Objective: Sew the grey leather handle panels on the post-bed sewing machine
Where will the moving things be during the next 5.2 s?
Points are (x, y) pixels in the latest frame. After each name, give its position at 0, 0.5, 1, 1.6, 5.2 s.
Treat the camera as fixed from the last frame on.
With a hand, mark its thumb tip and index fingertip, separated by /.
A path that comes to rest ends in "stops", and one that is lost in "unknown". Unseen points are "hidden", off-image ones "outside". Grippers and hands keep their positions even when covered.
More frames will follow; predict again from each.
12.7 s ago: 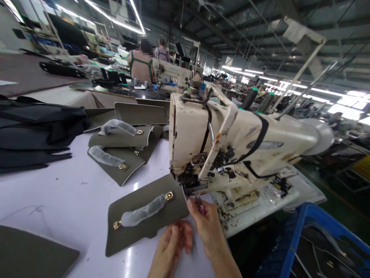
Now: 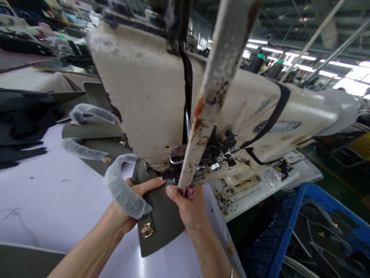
grey leather panel with wrapped handle: (156, 208) (157, 207) (159, 203) (159, 196) (131, 171)
pink thread snips: (188, 192) (188, 192) (193, 197) (204, 182) (177, 197)
right hand: (168, 188)/(168, 194) (169, 187)/(172, 193) (174, 197)/(174, 195) (183, 189)/(178, 180) (166, 184)/(167, 205)

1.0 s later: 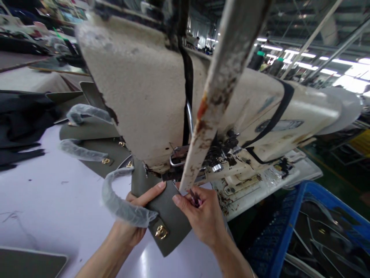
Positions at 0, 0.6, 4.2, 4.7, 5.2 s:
grey leather panel with wrapped handle: (159, 205) (159, 198) (130, 173) (110, 212) (104, 226)
pink thread snips: (194, 198) (204, 183) (177, 198) (191, 198) (192, 197)
right hand: (175, 199)/(175, 197) (183, 191)/(179, 181) (166, 185)/(168, 206) (174, 194)/(184, 212) (175, 195)/(170, 206)

